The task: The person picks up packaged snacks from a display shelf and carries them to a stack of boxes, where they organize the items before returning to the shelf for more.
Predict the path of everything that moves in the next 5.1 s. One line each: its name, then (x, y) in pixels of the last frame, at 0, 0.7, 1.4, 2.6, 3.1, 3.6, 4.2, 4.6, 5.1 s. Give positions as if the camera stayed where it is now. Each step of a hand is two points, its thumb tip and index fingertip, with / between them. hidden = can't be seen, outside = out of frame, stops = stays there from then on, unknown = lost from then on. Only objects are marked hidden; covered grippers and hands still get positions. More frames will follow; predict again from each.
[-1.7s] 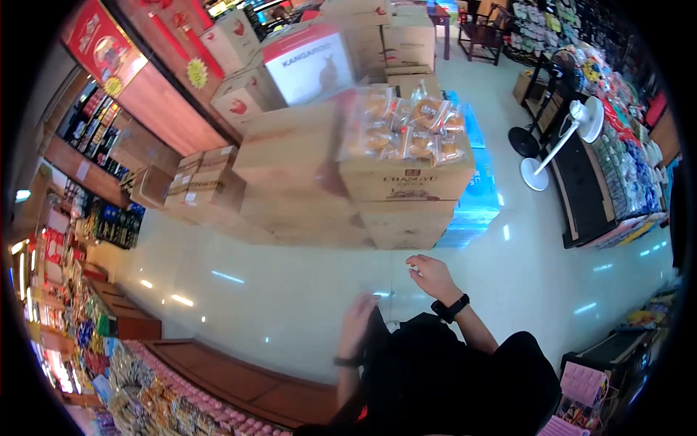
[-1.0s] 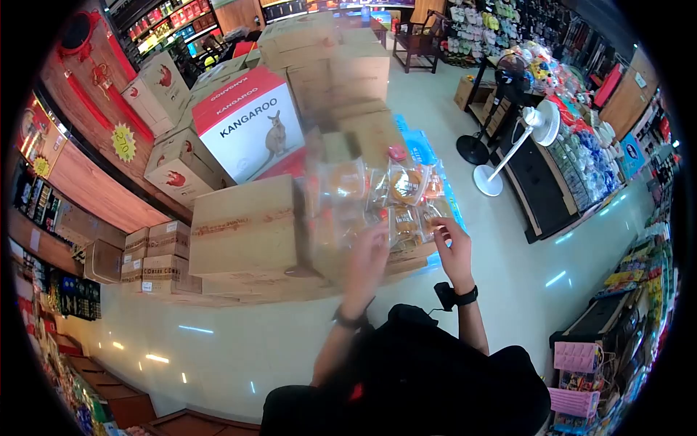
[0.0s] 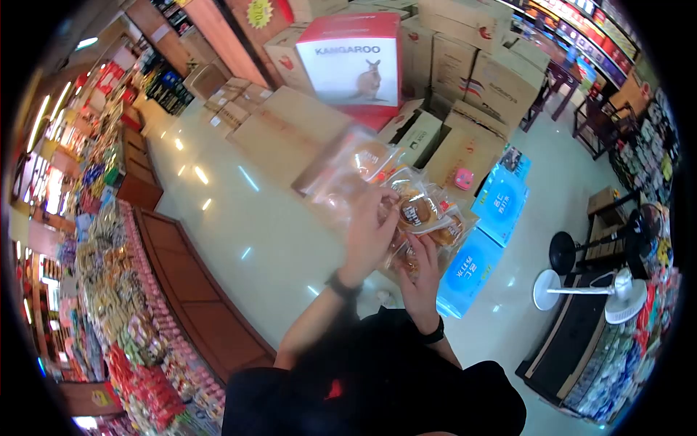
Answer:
clear-wrapped golden pastry: (416, 209) (296, 304) (233, 417) outside outside outside hidden hidden hidden
left hand: (395, 208)/(392, 195) (288, 328)/(280, 313) (234, 430)/(235, 425) outside outside outside outside outside (260, 377)/(264, 373)
right hand: (402, 262)/(410, 234) (314, 319)/(315, 315) (243, 423)/(223, 409) outside outside outside outside (234, 430)/(227, 426) (262, 358)/(255, 343)

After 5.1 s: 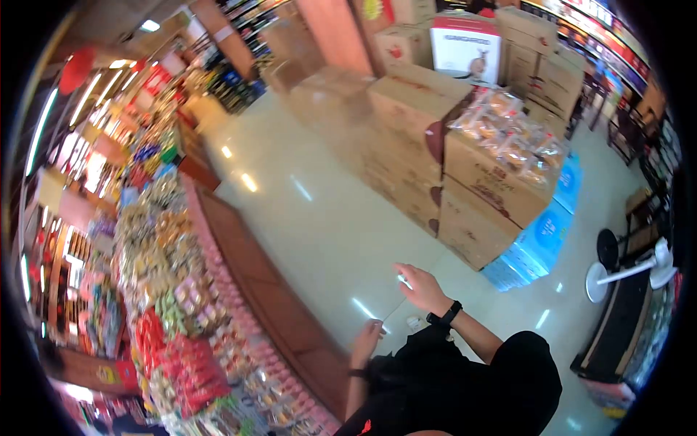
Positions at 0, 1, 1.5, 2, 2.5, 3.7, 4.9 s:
clear-wrapped golden pastry: (501, 105) (501, 105) (501, 105) (501, 101) (468, 113) (296, 392) (322, 434)
left hand: (380, 324)/(381, 323) (461, 151)/(464, 153) (487, 99)/(485, 95) (492, 102)/(489, 100) (457, 119)/(455, 118) (311, 390)/(300, 394) (319, 435)/(320, 435)
right hand: (403, 285)/(398, 267) (511, 155)/(515, 143) (510, 126)/(515, 111) (508, 126)/(510, 114) (489, 128)/(489, 116) (310, 394)/(301, 394) outside

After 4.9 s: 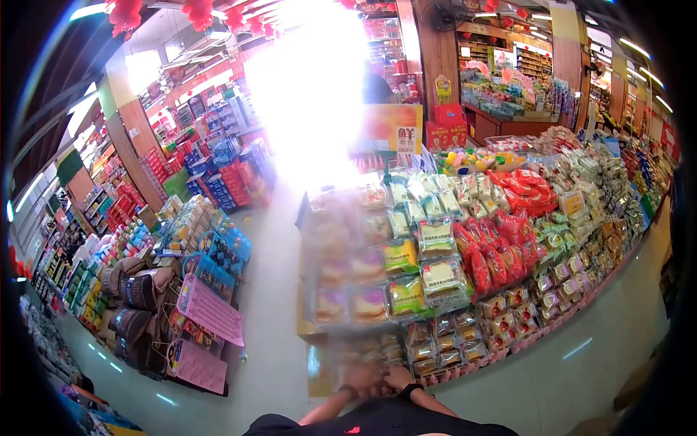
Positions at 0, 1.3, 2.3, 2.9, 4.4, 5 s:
left hand: (379, 374)/(377, 370) (368, 381)/(372, 382) outside unknown
right hand: (381, 375)/(383, 368) (387, 397)/(393, 388) unknown

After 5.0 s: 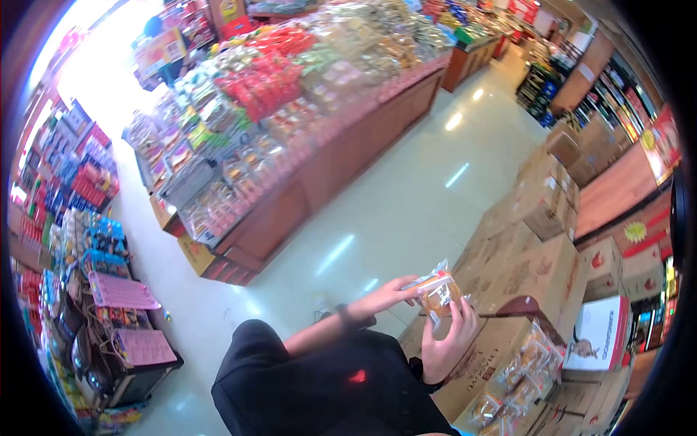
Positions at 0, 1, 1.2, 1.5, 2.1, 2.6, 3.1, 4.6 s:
clear-wrapped golden pastry: (439, 293) (269, 176) (256, 171) (236, 176) (218, 198) hidden hidden hidden
left hand: (422, 291)/(429, 287) (261, 182)/(264, 186) (250, 177)/(247, 181) (228, 180)/(225, 183) (216, 196)/(216, 199) (230, 200)/(225, 203) (221, 197)/(220, 200) (311, 327)/(314, 329)
right hand: (435, 320)/(454, 303) (284, 184)/(273, 162) (271, 174)/(259, 156) (248, 177)/(238, 165) (218, 191)/(218, 185) (221, 194)/(222, 186) (218, 198)/(219, 190) (266, 311)/(260, 315)

